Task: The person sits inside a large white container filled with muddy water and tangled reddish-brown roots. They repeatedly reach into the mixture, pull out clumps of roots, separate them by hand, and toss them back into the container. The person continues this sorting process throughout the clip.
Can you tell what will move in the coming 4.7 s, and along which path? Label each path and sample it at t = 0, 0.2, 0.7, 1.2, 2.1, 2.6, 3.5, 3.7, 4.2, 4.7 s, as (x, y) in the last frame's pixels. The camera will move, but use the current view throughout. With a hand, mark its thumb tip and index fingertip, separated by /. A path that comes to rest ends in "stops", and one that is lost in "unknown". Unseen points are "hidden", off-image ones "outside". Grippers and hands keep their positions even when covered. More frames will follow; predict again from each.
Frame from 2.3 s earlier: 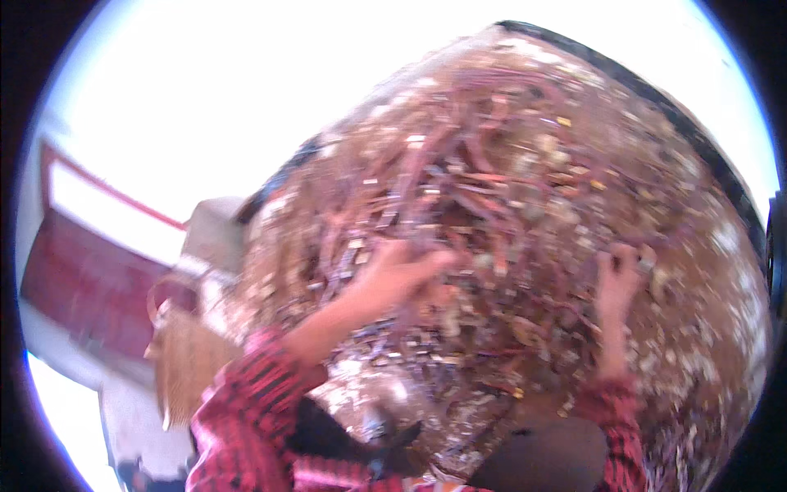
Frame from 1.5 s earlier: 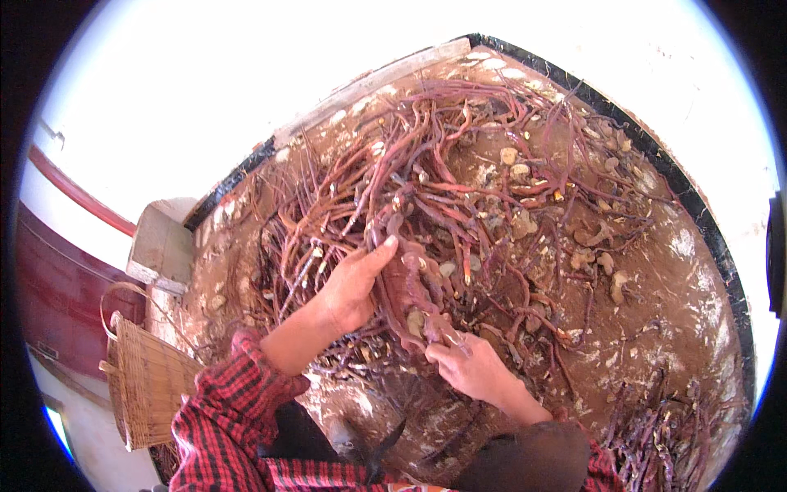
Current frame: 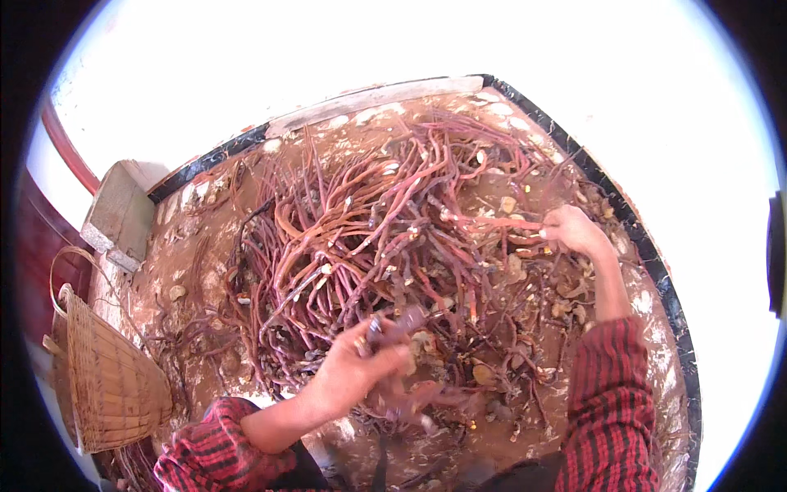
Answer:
bundle of thick reddish-purple roots: (396, 363) (412, 343) (445, 342) (448, 333) (712, 415) (640, 471) hidden hidden hidden hidden
long pinkish-red root with a pale end: (498, 224) (569, 229) (618, 341) (510, 335) (724, 432) hidden hidden hidden hidden hidden
forked reddish-brown root with flared tips: hidden hidden hidden hidden hidden hidden (502, 340) (484, 363) (488, 331) (527, 296)
left hand: (404, 356)/(404, 348) (418, 324)/(417, 315) (464, 315)/(467, 298) (432, 278)/(460, 280) (581, 343)/(584, 325) (522, 369)/(520, 353) (471, 371)/(502, 367) (495, 288)/(493, 249) (490, 458)/(506, 449) (489, 474)/(554, 436)
right hand: (541, 232)/(542, 234) (560, 267)/(556, 230) (581, 307)/(590, 282) (518, 332)/(499, 323) (708, 409)/(716, 403) (631, 479)/(637, 468) (507, 415)/(509, 407) (479, 429)/(480, 415) (528, 366)/(499, 358) (546, 347)/(530, 322)

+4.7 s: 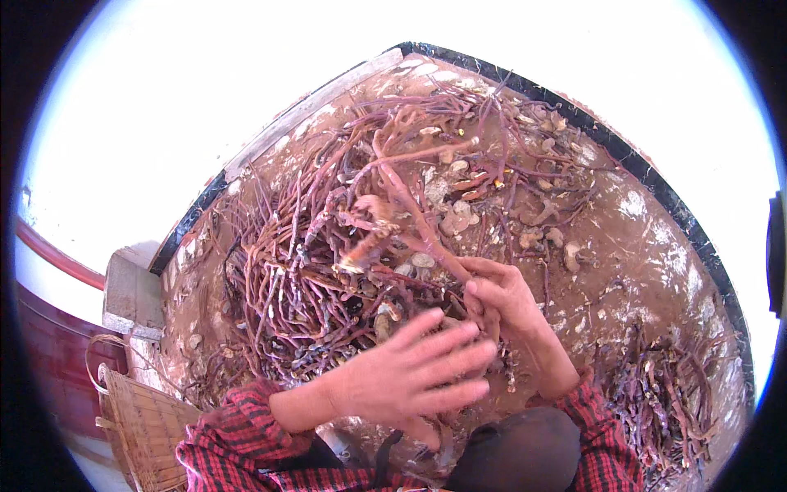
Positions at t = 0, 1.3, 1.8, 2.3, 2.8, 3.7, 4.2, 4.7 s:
forked reddish-brown root with flared tips: (430, 240) (323, 250) (366, 130) (556, 136) (634, 34) hidden hidden hidden
long branching root with a round cap: hidden (138, 155) (161, 53) (214, 31) (331, 72) (713, 138) hidden hidden
left hand: (432, 433)/(485, 384) (76, 103)/(88, 105) unknown
right hand: (466, 286)/(452, 264) (489, 267)/(483, 260) (445, 200)/(455, 144) (638, 55)/(612, 53) unknown

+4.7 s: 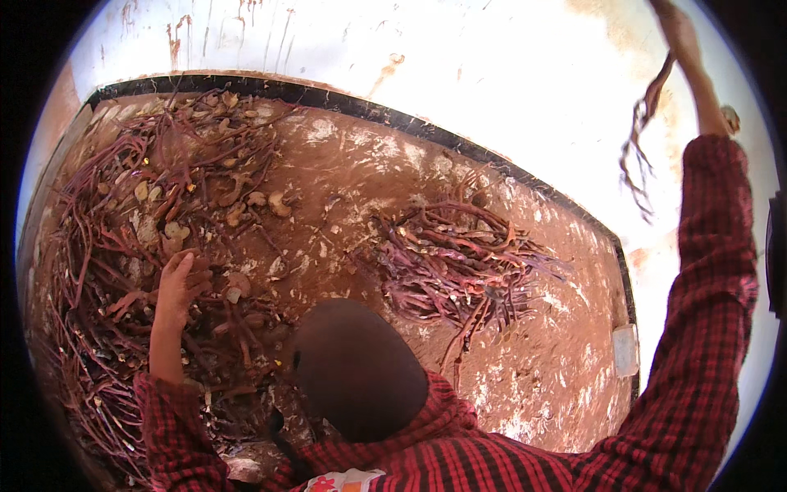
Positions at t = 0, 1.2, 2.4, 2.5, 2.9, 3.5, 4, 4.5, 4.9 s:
long branching root with a round cap: (652, 98) (446, 239) stops
bunch of short stalks with brown caps: hidden (289, 204) (220, 287) (223, 295) (218, 310) (221, 311) (219, 319) (237, 322) (235, 319)
left hand: (188, 252)/(196, 251) (238, 335)/(216, 301) (221, 283)/(212, 275) (229, 289)/(220, 282) (221, 301)/(217, 301) (215, 307)/(210, 297) (201, 302)/(208, 296) (240, 313)/(237, 303) (242, 313)/(238, 306)
right hand: outside (299, 211)/(313, 199) (233, 288)/(225, 283) (227, 272)/(222, 266) (243, 229)/(233, 195) (230, 313)/(216, 282) (309, 214)/(311, 202) (260, 310)/(253, 304) (259, 245)/(271, 236)

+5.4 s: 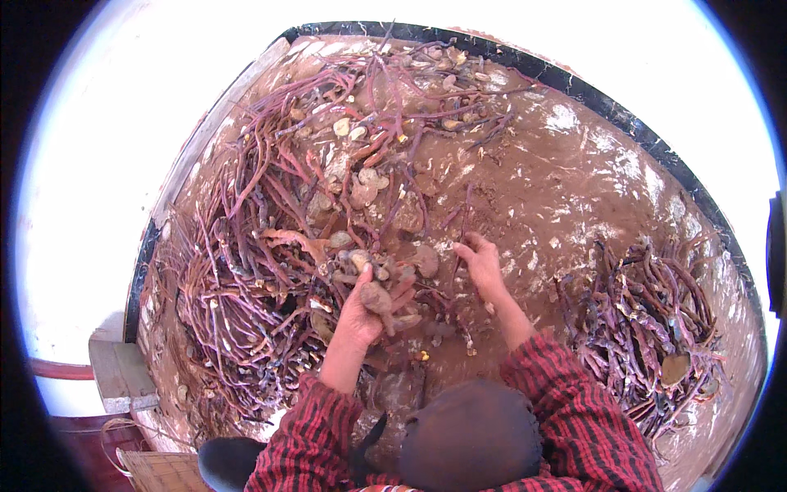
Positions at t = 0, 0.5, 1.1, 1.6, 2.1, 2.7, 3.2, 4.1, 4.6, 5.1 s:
bunch of short stalks with brown caps: (379, 293) (400, 291) (375, 296) (367, 303) (359, 299) (366, 296) (385, 277) hidden hidden hidden
left hand: (365, 264)/(394, 268) (392, 268)/(400, 264) (365, 273)/(383, 271) (356, 280)/(373, 277) (348, 269)/(380, 269) (358, 274)/(382, 266) (393, 260)/(403, 262) unknown
right hand: (455, 247)/(457, 241) (430, 261)/(419, 257) (442, 231)/(449, 221) (422, 270)/(429, 251) (452, 270)/(449, 246) (404, 290)/(391, 269) (428, 285)/(419, 265) (466, 261)/(469, 260) (462, 267)/(466, 262) (439, 295)/(442, 285)

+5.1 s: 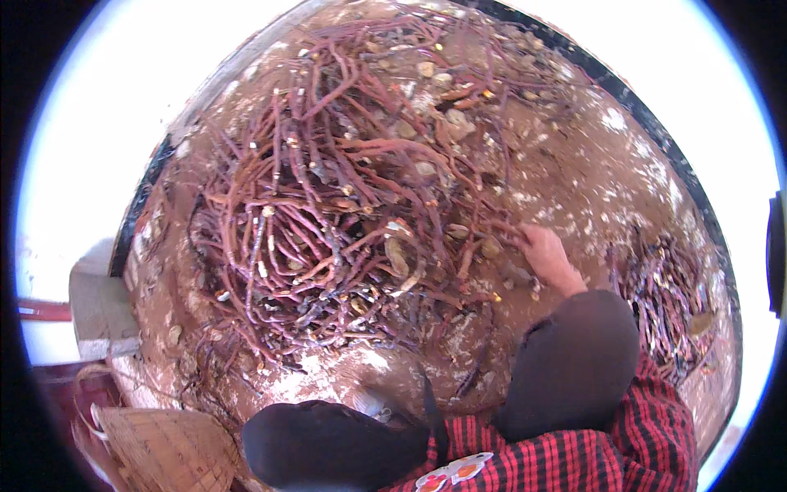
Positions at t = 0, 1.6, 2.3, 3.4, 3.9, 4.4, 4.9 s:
bunch of crooked stalks with a tan cap: hidden (464, 245) (524, 253) (483, 272) (465, 251) (446, 246) (463, 243)
left hand: (84, 414)/(72, 401) (433, 266)/(450, 236) (452, 246)/(447, 222) (504, 266)/(494, 260) (487, 237)/(480, 235) (472, 235)/(464, 234) (493, 232)/(491, 225)
right hand: (516, 240)/(517, 231) (478, 259)/(480, 231) (534, 259)/(537, 239) (494, 275)/(490, 265) (490, 261)/(485, 242) (489, 243)/(497, 243) (493, 246)/(482, 241)

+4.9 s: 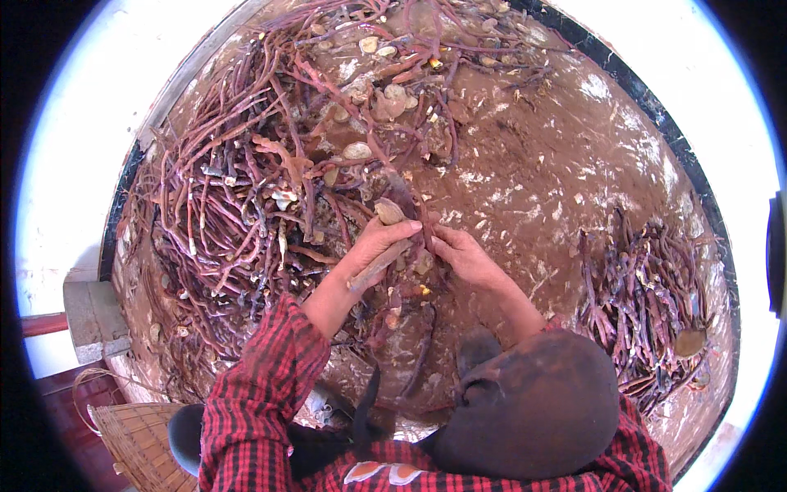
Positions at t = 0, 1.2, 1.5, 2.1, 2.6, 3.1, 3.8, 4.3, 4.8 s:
bunch of crooked stalks with a tan cap: (393, 236) (387, 245) (366, 227) (323, 211) (387, 236) (365, 220) (39, 252) hidden hidden
curved reddish root with a yellow tip: (400, 302) (400, 302) (400, 302) (421, 221) (407, 180) (401, 160) hidden hidden hidden
thin brown twig: hidden (448, 227) (432, 236) (461, 209) (451, 213) (440, 219) hidden hidden hidden
short dark purple root: (422, 352) (422, 352) (422, 352) (422, 352) (422, 352) (422, 352) (422, 352) (414, 365) (407, 273)
left hand: (420, 225)/(424, 214) (408, 235)/(409, 232) (385, 215)/(387, 210) (342, 190)/(346, 187) (406, 227)/(414, 232) (385, 216)/(397, 204) (43, 267)/(46, 250) (118, 475)/(113, 475) (79, 404)/(68, 395)
right hand: (432, 237)/(423, 230) (436, 240)/(443, 233) (421, 270)/(427, 251) (466, 245)/(472, 225) (424, 241)/(420, 235) (422, 250)/(416, 251) (425, 290)/(425, 272) (437, 349)/(425, 339) (430, 301)/(430, 288)

